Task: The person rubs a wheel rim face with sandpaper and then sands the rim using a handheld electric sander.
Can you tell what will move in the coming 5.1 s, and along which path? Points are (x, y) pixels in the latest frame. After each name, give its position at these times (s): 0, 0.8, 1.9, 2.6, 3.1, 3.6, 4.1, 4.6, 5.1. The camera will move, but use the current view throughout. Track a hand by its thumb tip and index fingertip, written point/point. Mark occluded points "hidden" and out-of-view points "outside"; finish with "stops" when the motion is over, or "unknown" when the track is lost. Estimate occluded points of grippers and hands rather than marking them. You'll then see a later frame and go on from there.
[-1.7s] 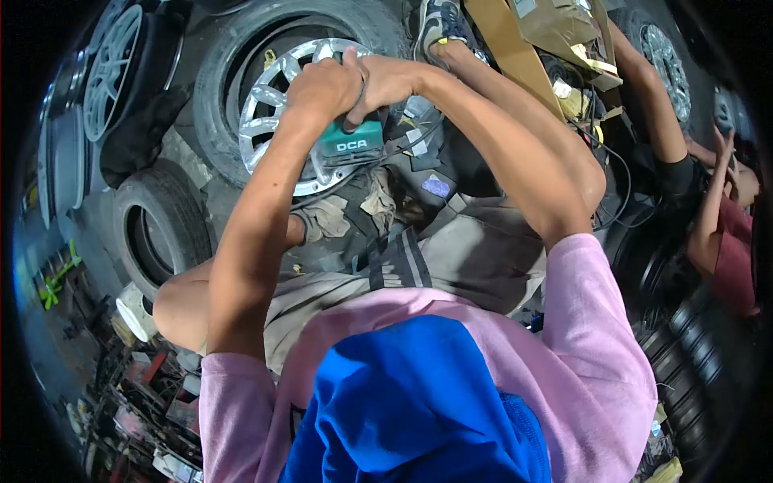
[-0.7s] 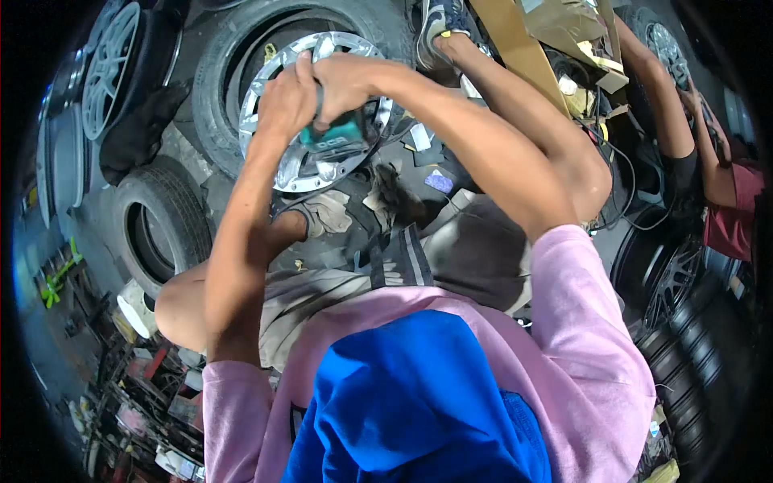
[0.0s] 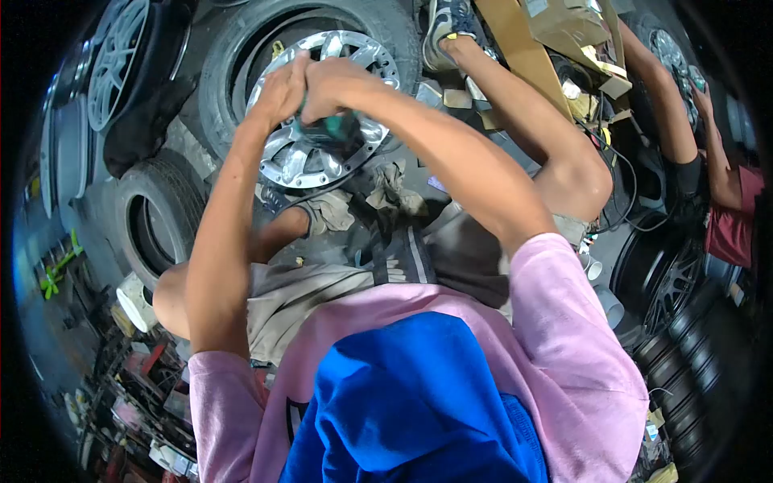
teal and gray electric palm sander: (326, 118) (360, 119) (313, 115) (343, 114) (345, 100) (322, 111) (320, 108) (300, 129) (296, 135)
left hand: (303, 50)/(308, 70) (355, 44)/(329, 66) (296, 54)/(291, 66) (324, 47)/(317, 66) (338, 50)/(331, 56) (300, 61)/(299, 92) (287, 69)/(297, 78) (264, 117)/(283, 109) (256, 134)/(278, 121)
right hand: (310, 122)/(330, 106) (356, 119)/(352, 93) (303, 120)/(313, 94) (334, 108)/(340, 78) (348, 87)/(336, 68) (311, 114)/(321, 86) (319, 119)/(307, 72) (317, 131)/(283, 108) (318, 131)/(276, 117)

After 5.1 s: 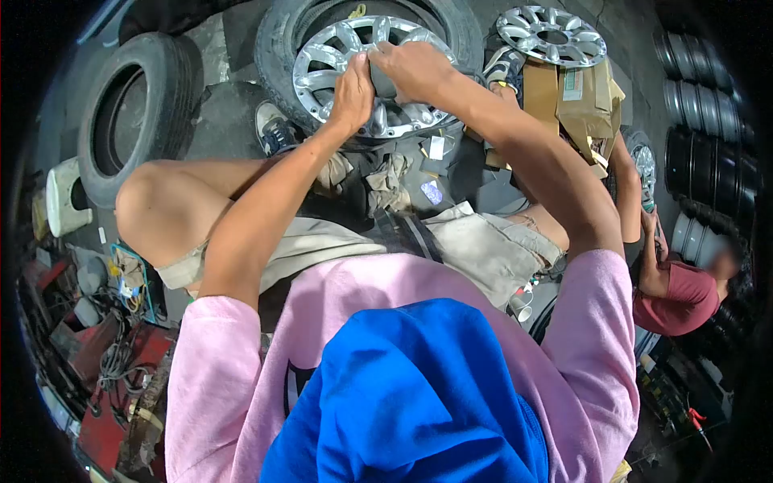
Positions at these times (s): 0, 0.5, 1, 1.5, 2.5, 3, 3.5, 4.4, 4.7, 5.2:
teal and gray electric palm sander: (384, 80) (384, 79) (463, 112) (489, 103) (480, 121) (466, 137) (456, 122) (457, 117) (460, 129) (461, 130)
left hand: (361, 54)/(371, 60) (362, 53)/(373, 58) (420, 60)/(409, 61) (406, 86)/(380, 76) outside/(328, 4) (371, 8)/(345, 9) (341, 25)/(319, 29) (382, 11)/(338, 17) (380, 5)/(337, 7) (369, 5)/(330, 12)
right hand: (402, 89)/(379, 55) (403, 88)/(378, 56) (461, 125)/(489, 97) (488, 105)/(516, 99) (476, 127)/(504, 119) (467, 137)/(487, 139) (451, 127)/(487, 123) (449, 128)/(491, 113) (448, 140)/(490, 117) (447, 141)/(490, 122)

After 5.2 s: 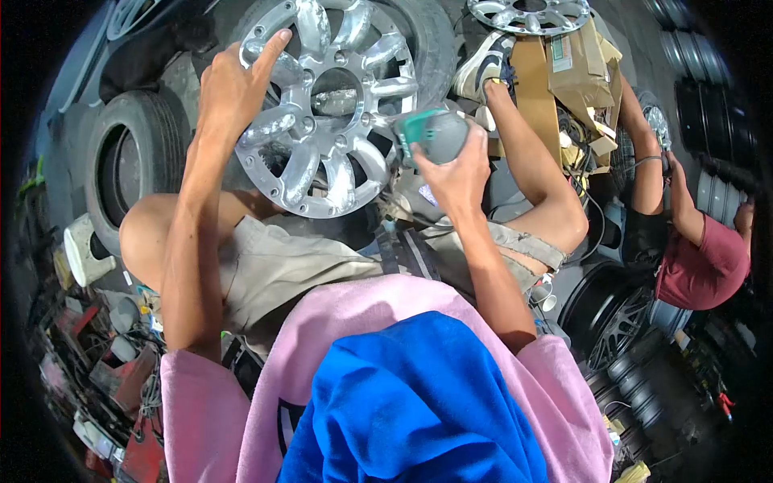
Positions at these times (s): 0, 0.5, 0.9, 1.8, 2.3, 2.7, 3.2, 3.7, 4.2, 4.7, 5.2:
teal and gray electric palm sander: (430, 135) (410, 121) (405, 131) (402, 125) (424, 130) (429, 132) (433, 129) (439, 140) (421, 134) (411, 124) (406, 118)
silver spoked wheel rim face: (333, 97) (341, 97) (342, 91) (333, 92) (342, 91) (354, 94) (353, 95) (348, 94) (345, 92) stops
left hand: (285, 37)/(260, 51) (290, 34)/(260, 49) (300, 31)/(271, 40) (321, 27)/(281, 39) (298, 35)/(272, 44) (303, 50)/(266, 58) (302, 52)/(267, 59) (293, 42)/(264, 52) (293, 34)/(264, 44) (302, 36)/(275, 45) (299, 36)/(273, 49)
right hand: (417, 150)/(461, 120) (401, 143)/(446, 107) (405, 161)/(432, 114) (394, 155)/(426, 111) (413, 139)/(461, 116) (427, 130)/(460, 126) (428, 131)/(466, 128) (436, 143)/(467, 139) (417, 157)/(452, 116) (408, 149)/(441, 108) (399, 138)/(439, 100)

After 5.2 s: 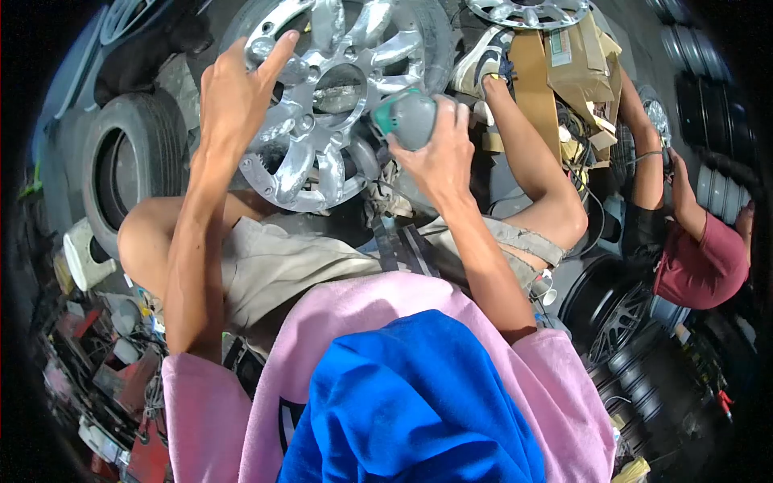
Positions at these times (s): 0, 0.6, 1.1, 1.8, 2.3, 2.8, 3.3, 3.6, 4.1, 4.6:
teal and gray electric palm sander: (403, 118) (442, 151) (429, 140) (421, 134) (435, 164) (430, 143) (439, 154) (432, 150) (433, 158) (428, 169)
silver spoked wheel rim face: (337, 93) (325, 99) (322, 100) (327, 96) stops
left hand: (292, 38)/(267, 52) (259, 47)/(240, 63) (256, 50)/(240, 76) (258, 48)/(239, 61) (263, 40)/(241, 52) stops
right hand: (397, 138)/(437, 99) (438, 169)/(475, 142) (424, 168)/(453, 132) (422, 164)/(445, 122) (438, 187)/(454, 152) (434, 172)/(450, 132) (442, 181)/(459, 140) (437, 175)/(449, 135) (438, 181)/(452, 138) (429, 192)/(444, 152)

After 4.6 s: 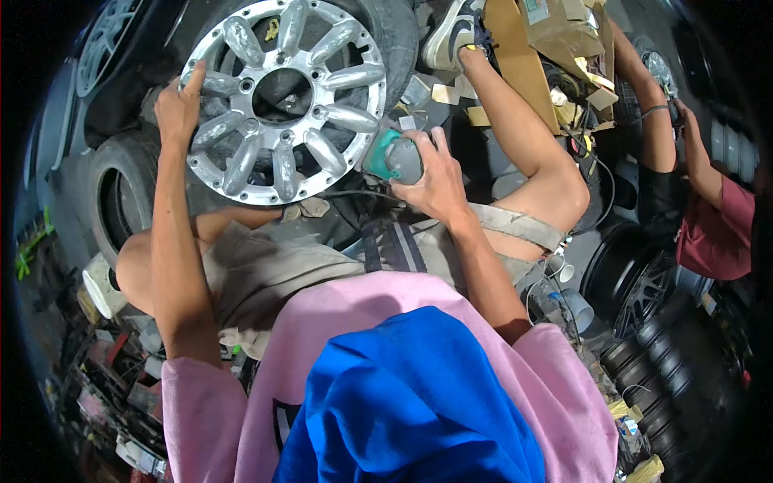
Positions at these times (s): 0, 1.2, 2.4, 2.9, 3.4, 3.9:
teal and gray electric palm sander: (394, 158) (403, 129) (399, 122) (409, 127) (410, 126) (397, 122)
right hand: (399, 182)/(408, 137) (409, 151)/(424, 105) (393, 129)/(434, 106) (401, 134)/(447, 115) (403, 133)/(446, 115) (388, 128)/(436, 107)

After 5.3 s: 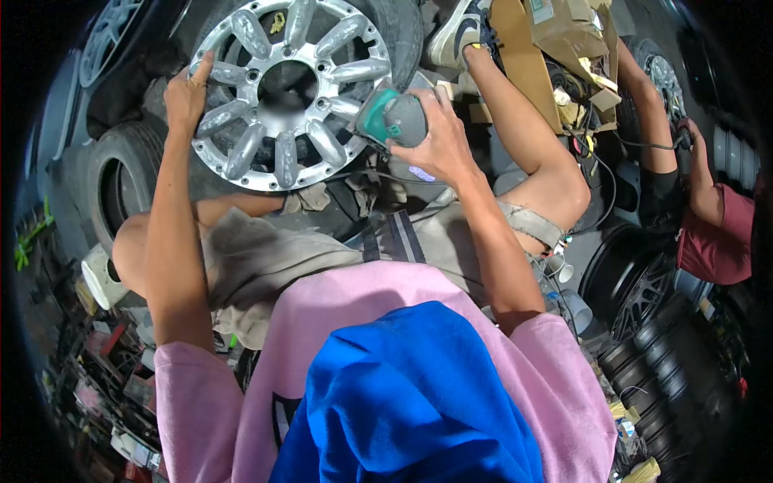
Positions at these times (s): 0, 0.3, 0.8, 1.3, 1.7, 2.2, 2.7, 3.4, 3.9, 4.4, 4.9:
teal and gray electric palm sander: (390, 117) (392, 120) (400, 131) (417, 115) (406, 87) (425, 83) (396, 65) (416, 60) (417, 59) (414, 58) (409, 56)
left hand: (212, 54)/(201, 68) (212, 55)/(201, 69) (211, 54)/(200, 67) (211, 61)/(202, 74) (211, 59)/(200, 75) (210, 50)/(205, 75) (228, 47)/(233, 70) (268, 8)/(267, 33) (266, 14)/(264, 44) (261, 7)/(249, 27) (228, 0)/(224, 31)
right hand: (398, 146)/(411, 94) (397, 151)/(411, 100) (403, 157)/(420, 109) (414, 129)/(444, 92) (406, 99)/(440, 63) (422, 85)/(459, 71) (387, 72)/(437, 37) (416, 67)/(456, 30) (413, 63)/(460, 30) (410, 64)/(453, 31) (409, 77)/(430, 33)

